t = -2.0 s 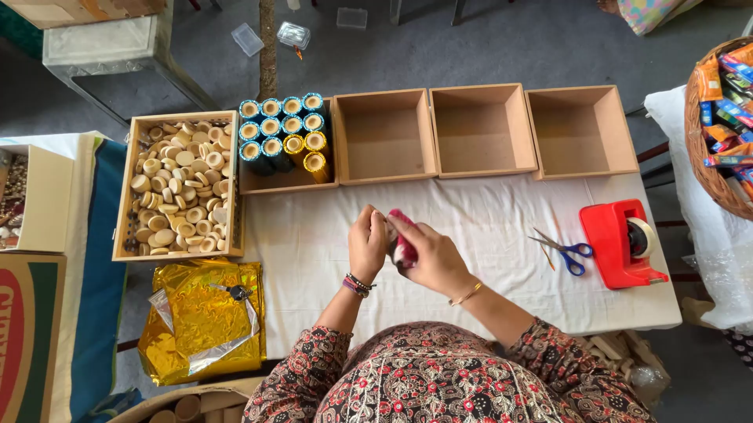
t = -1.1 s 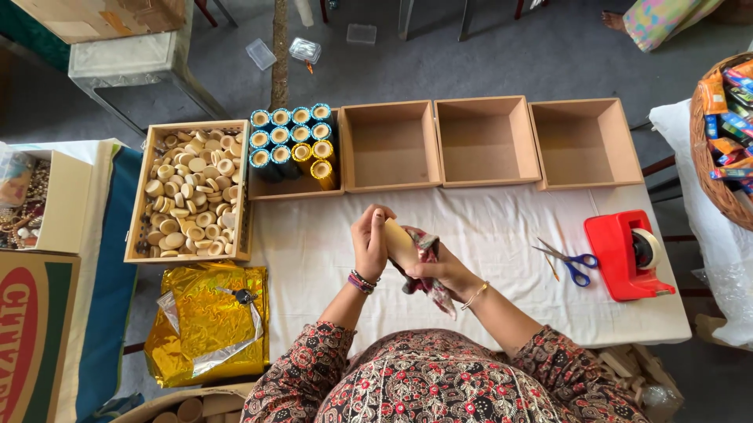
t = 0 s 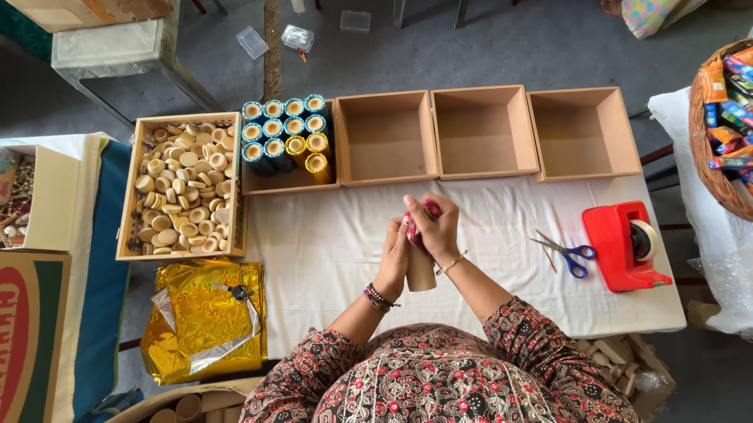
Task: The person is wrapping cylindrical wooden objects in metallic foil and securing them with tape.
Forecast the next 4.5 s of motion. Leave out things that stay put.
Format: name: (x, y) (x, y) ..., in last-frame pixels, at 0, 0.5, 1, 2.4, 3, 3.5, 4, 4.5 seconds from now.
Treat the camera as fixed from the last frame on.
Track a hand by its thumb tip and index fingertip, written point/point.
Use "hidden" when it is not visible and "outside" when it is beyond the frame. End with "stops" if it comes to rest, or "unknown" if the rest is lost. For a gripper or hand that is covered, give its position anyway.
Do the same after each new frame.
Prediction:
hollow wooden cylinder: (419, 266) (368, 216) (377, 218) (389, 242) (396, 245) stops
red patterned cloth: (420, 223) (390, 232) (407, 245) (409, 247) (419, 252) stops
left hand: (403, 223)/(415, 224) (344, 196)/(369, 200) (383, 210)/(378, 210) (384, 212)/(388, 225) (382, 217)/(391, 225) stops
right hand: (408, 200)/(420, 221) (381, 258)/(382, 212) (406, 261)/(398, 234) (407, 262)/(395, 228) (413, 263)/(403, 225) (413, 259)/(403, 223) (413, 263)/(402, 226) (420, 264)/(403, 228)

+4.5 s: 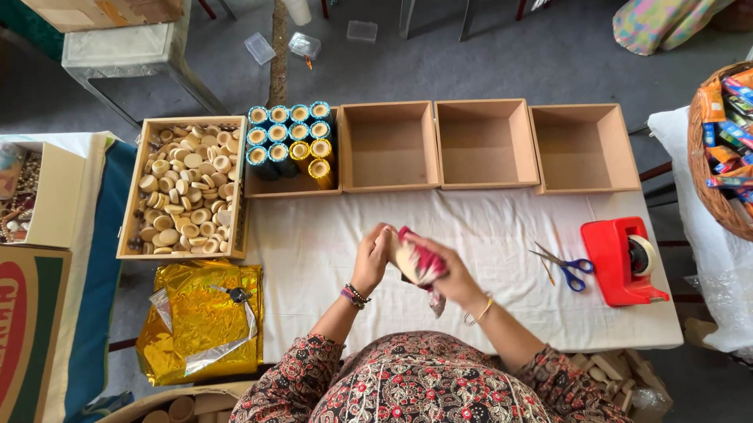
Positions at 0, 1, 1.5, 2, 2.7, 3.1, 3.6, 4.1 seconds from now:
hollow wooden cylinder: (400, 251) (409, 255) (412, 255) (399, 218) (415, 246) (415, 247) (417, 257) (412, 270)
red patterned cloth: (424, 263) (436, 260) (437, 256) (420, 230) (421, 218) (426, 224) (430, 238) (422, 254)
left hand: (386, 229)/(397, 236) (386, 226)/(396, 239) (386, 227)/(395, 235) (391, 223)/(406, 213) (429, 260)/(407, 221) (426, 256)/(408, 210) (437, 266)/(412, 210) (436, 277)/(411, 205)
right hand: (421, 274)/(405, 238) (422, 257)/(407, 232) (426, 258)/(411, 235) (410, 255)/(410, 225) (410, 223)/(421, 212) (414, 227)/(424, 217) (412, 245)/(427, 232) (405, 261)/(420, 251)

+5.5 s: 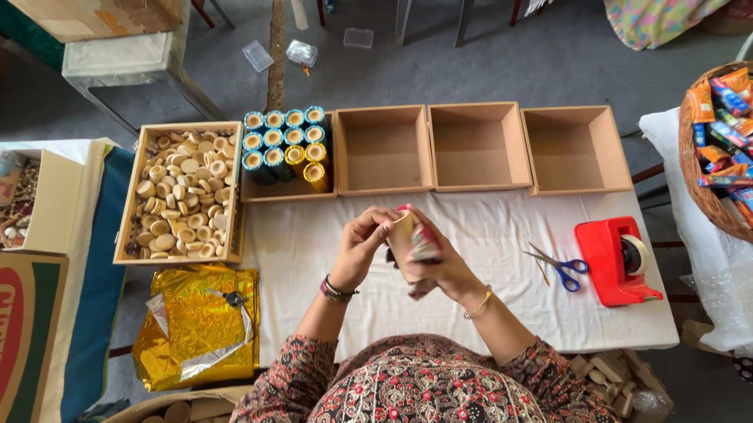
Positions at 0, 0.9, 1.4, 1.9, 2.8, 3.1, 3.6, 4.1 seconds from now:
hollow wooden cylinder: (404, 248) (403, 243) (403, 236) (401, 235) (398, 235) (398, 236) (388, 235) (387, 230)
left hand: (389, 224)/(395, 227) (395, 234)/(399, 235) (400, 234)/(404, 229) (395, 232)/(400, 234) (390, 233)/(398, 228) (392, 235)/(395, 230) (358, 217)/(367, 221) (359, 226)/(366, 228)
right hand: (408, 266)/(413, 209) (405, 279)/(411, 215) (409, 273)/(413, 213) (406, 266)/(407, 210) (401, 272)/(405, 212) (401, 271)/(405, 211) (403, 264)/(406, 227) (402, 257)/(409, 206)

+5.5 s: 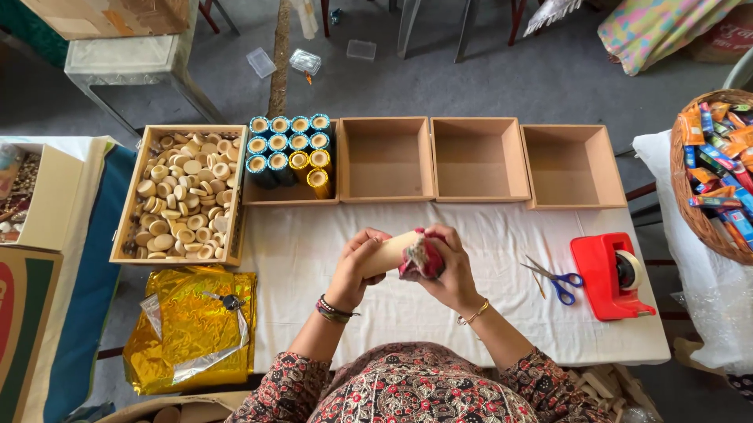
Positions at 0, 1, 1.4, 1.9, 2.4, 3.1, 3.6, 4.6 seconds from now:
hollow wooden cylinder: (387, 255) (392, 250) (399, 252) (400, 257) (399, 257) (392, 257) (390, 257) (401, 266)
red patterned cloth: (422, 257) (427, 258) (433, 250) (436, 254) (436, 254) (423, 271) (427, 271) (437, 269)
left hand: (376, 238)/(385, 244) (382, 248)/(377, 236) (401, 265)/(391, 245) (405, 275)/(395, 248) (405, 272)/(393, 245) (374, 244)/(380, 246) (379, 241)/(384, 246) (381, 256)/(387, 260)
right hand: (407, 272)/(419, 244) (413, 266)/(421, 247) (428, 248)/(425, 242) (426, 259)/(426, 242) (426, 257)/(425, 246) (415, 280)/(420, 261) (416, 283)/(418, 262) (416, 290)/(423, 257)

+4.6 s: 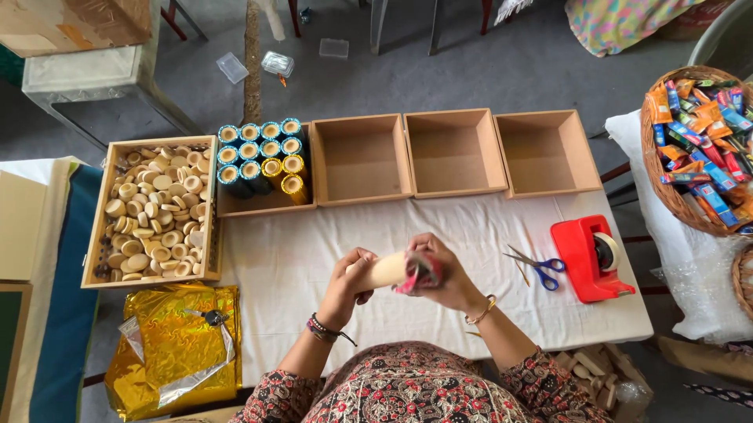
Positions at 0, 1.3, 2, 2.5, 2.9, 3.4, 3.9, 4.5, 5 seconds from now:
hollow wooden cylinder: (386, 271) (396, 276) (390, 277) (360, 250) (389, 284) (366, 272) (370, 257) (369, 250) (384, 265)
red patterned cloth: (420, 271) (427, 250) (425, 265) (384, 265) (400, 238) (375, 259) (409, 248) (388, 258) (399, 271)
left hand: (364, 262)/(372, 266) (410, 293)/(408, 249) (403, 290)/(398, 269) (352, 243)/(346, 236) (383, 264)/(378, 263) (372, 263)/(373, 261) (362, 251)/(359, 251) (374, 257)/(375, 255) (377, 268)/(382, 254)
right hand: (401, 295)/(405, 261) (413, 273)/(409, 257) (411, 284)/(408, 254) (390, 287)/(383, 249) (413, 232)/(395, 228) (377, 264)/(375, 242) (425, 232)/(429, 218) (379, 286)/(398, 236) (388, 302)/(383, 257)

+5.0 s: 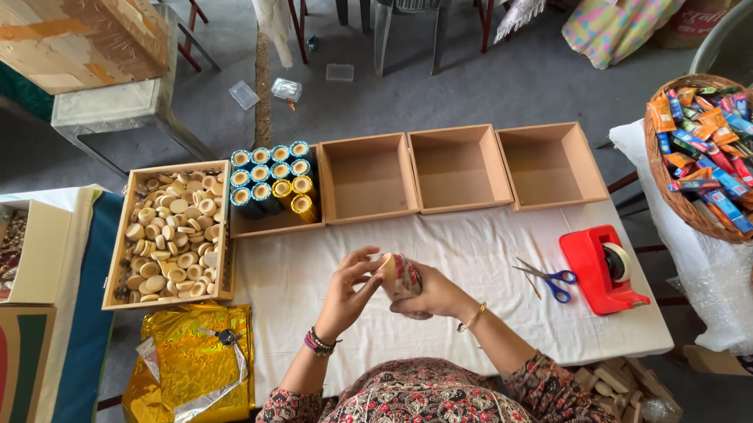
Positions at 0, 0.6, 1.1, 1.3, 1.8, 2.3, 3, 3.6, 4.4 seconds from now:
hollow wooden cylinder: (389, 274) (380, 270) (381, 276) (385, 276) (384, 271) (380, 271) (364, 247) (399, 288) (378, 275)
red patterned cloth: (405, 280) (395, 279) (394, 281) (399, 281) (396, 274) (398, 273) (418, 247) (388, 309) (416, 254)
left hand: (383, 277)/(387, 263) (378, 270)/(381, 263) (378, 274)/(381, 267) (379, 277)/(385, 277) (382, 270)/(386, 270) (374, 265)/(379, 261) (356, 257)/(353, 255) (376, 272)/(378, 275) (370, 260)/(352, 229)
right hand: (395, 311)/(389, 266) (386, 308)/(384, 250) (382, 313)/(381, 252) (388, 315)/(382, 254) (385, 307)/(387, 248) (384, 310)/(384, 245) (415, 260)/(416, 225) (405, 300)/(380, 270) (416, 265)/(412, 238)

